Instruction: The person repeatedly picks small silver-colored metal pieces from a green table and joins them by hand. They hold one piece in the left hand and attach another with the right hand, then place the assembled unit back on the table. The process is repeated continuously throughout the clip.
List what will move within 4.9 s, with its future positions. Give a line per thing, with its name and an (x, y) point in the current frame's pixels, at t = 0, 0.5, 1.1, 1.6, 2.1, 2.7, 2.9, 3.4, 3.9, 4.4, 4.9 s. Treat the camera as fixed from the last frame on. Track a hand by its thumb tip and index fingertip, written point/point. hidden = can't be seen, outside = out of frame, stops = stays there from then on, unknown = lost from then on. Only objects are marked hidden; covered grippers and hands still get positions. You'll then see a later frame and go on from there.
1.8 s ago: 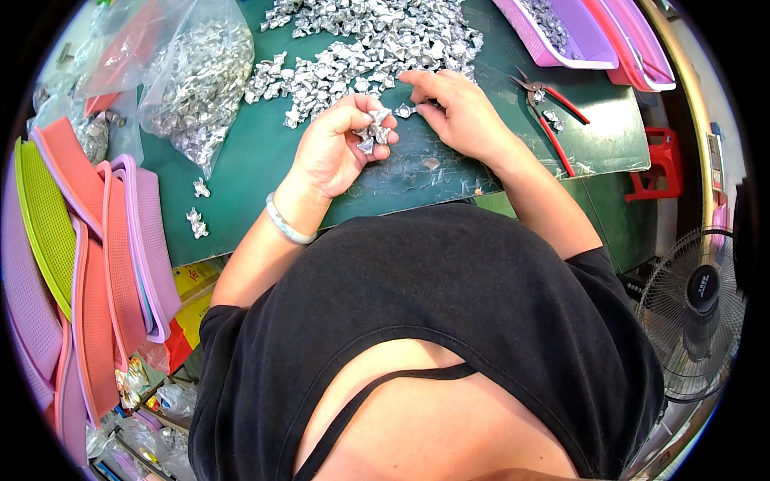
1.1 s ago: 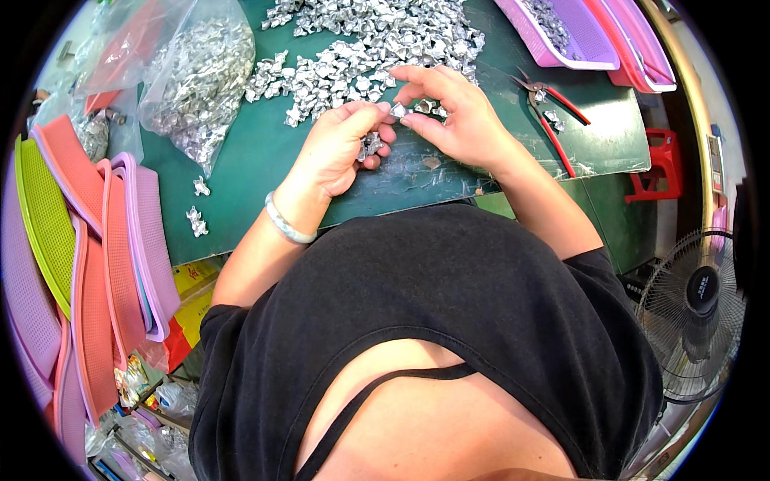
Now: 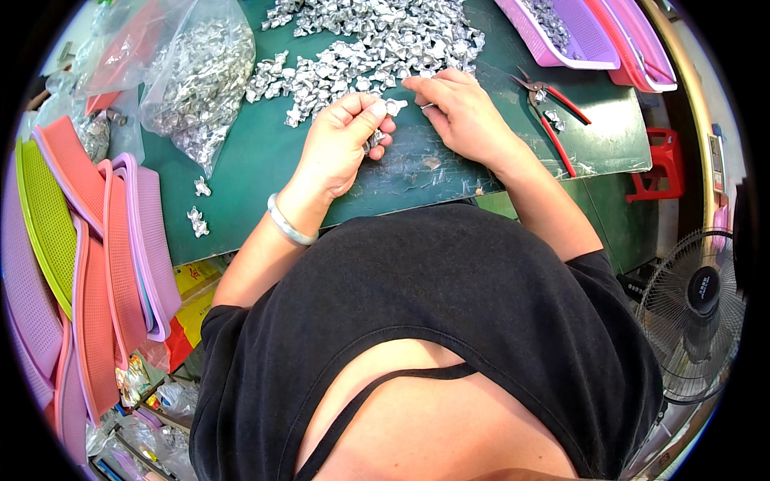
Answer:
handful of silver metal pieces: (374, 139) (374, 135) (382, 141) (383, 141) (372, 142) (372, 145) (370, 146) (386, 151) (383, 150) (387, 150) (392, 154)
small silver metal piece: hidden (420, 96) (402, 105) (396, 105) (384, 106) (385, 125) hidden hidden hidden hidden hidden
small silver metal piece: hidden hidden hidden hidden (446, 111) (440, 112) (434, 109) (418, 112) (411, 112) (413, 117) (418, 121)
left hand: (380, 104)/(385, 111) (369, 98)/(382, 106) (393, 107)/(397, 114) (389, 110)/(393, 113) (366, 106)/(376, 122) (371, 113)/(369, 129) (376, 114)/(377, 119) (401, 113)/(411, 124) (396, 113)/(403, 122) (400, 112)/(403, 120) (408, 118)/(408, 125)
right hand: (430, 108)/(410, 84) (426, 103)/(419, 51) (432, 106)/(416, 67) (444, 109)/(424, 84) (449, 108)/(431, 74) (449, 111)/(431, 80) (444, 115)/(428, 79) (434, 113)/(426, 60) (428, 117)/(422, 62) (426, 121)/(420, 68) (425, 128)/(417, 76)

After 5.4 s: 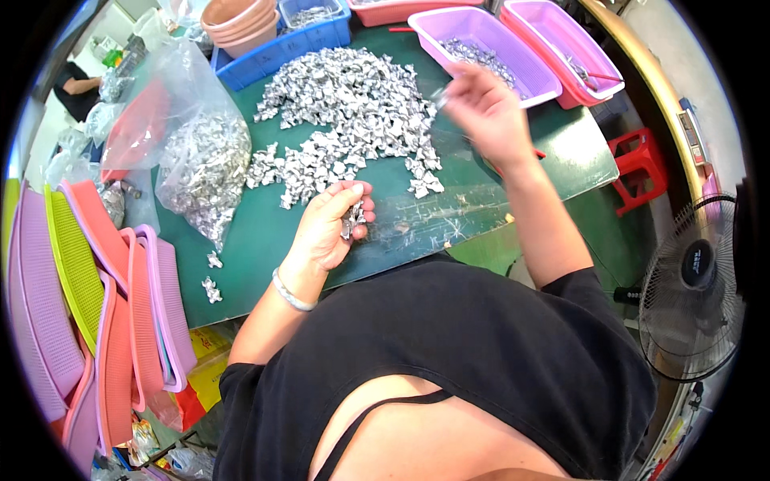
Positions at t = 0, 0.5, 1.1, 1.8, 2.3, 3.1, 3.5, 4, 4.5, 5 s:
handful of silver metal pieces: (353, 218) (133, 92) hidden hidden hidden hidden hidden hidden hidden hidden
small silver metal piece: hidden hidden hidden hidden hidden (371, 192) (361, 190) (361, 193) (354, 202) (369, 220)
small silver metal piece: hidden hidden hidden hidden hidden hidden hidden hidden (410, 192) (385, 198)
left hand: (359, 185)/(367, 189) (129, 59)/(142, 50) (165, 81)/(167, 67) (373, 202)/(373, 191) (373, 203)/(374, 194) (358, 187)/(367, 190) (347, 183)/(355, 185) (348, 187)/(354, 191) (345, 189)/(357, 190) (372, 197)/(382, 205)
right hand: (448, 104)/(447, 69) (492, 101)/(495, 74) (429, 170)/(417, 145) (417, 175)/(402, 151) (415, 175)/(405, 152) (381, 194)/(360, 157) (382, 189)/(367, 153) (380, 192)/(364, 156) (421, 193)/(390, 168) (394, 206)/(367, 169)

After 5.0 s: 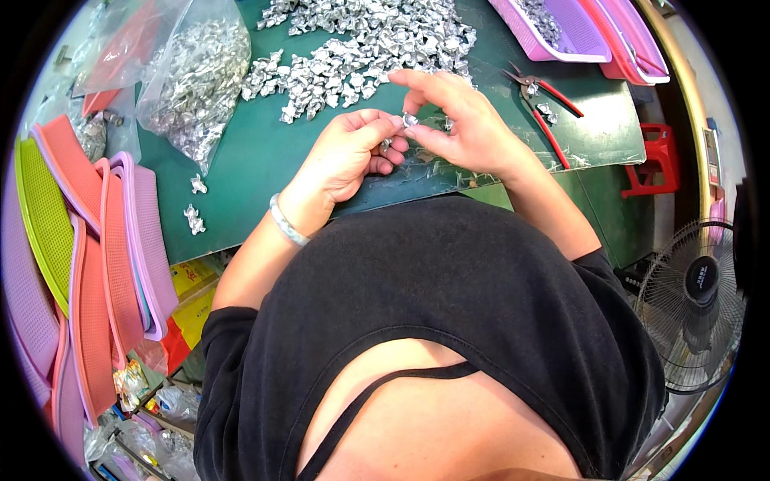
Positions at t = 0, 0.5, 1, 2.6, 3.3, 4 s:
small silver metal piece: (386, 143) (380, 141) (380, 146) (359, 132) (372, 136) (368, 136)
small silver metal piece: (409, 120) (401, 116) (382, 133) (378, 102) (395, 115) (389, 111)
small silver metal piece: hidden (453, 122) (427, 118) (425, 121) (430, 121) (425, 116)
left hand: (393, 117)/(403, 128) (386, 115)/(397, 129) (377, 121)/(393, 118) (325, 82)/(395, 83) (334, 86)/(407, 91) (365, 117)/(391, 89)
right hand: (419, 130)/(395, 81) (457, 126)/(431, 92) (434, 110)/(421, 69) (436, 123)/(417, 91) (438, 126)/(418, 94) (436, 123)/(418, 86)

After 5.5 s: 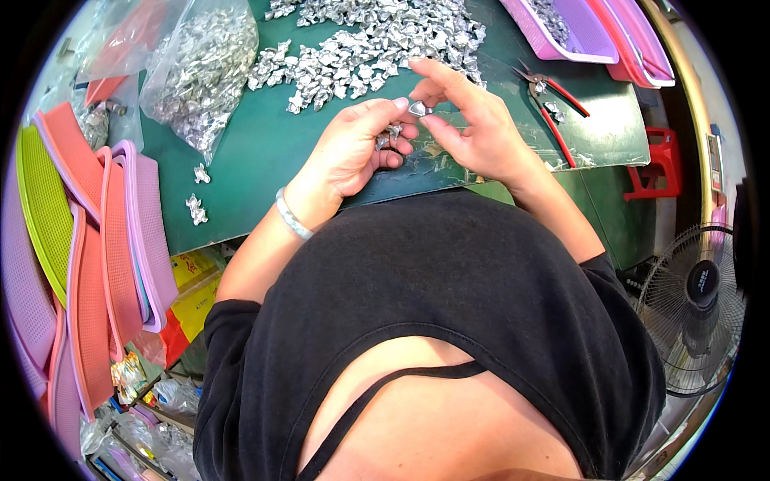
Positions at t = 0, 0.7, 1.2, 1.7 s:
small silver metal piece: (419, 108) (403, 105) (399, 121) hidden
small silver metal piece: hidden (467, 105) (456, 108) (426, 109)
left hand: (399, 103)/(410, 118) (388, 103)/(394, 116) (390, 110)/(393, 113) (409, 106)/(419, 117)
right hand: (430, 117)/(417, 64) (468, 115)/(452, 75) (462, 114)/(448, 76) (457, 110)/(452, 63)

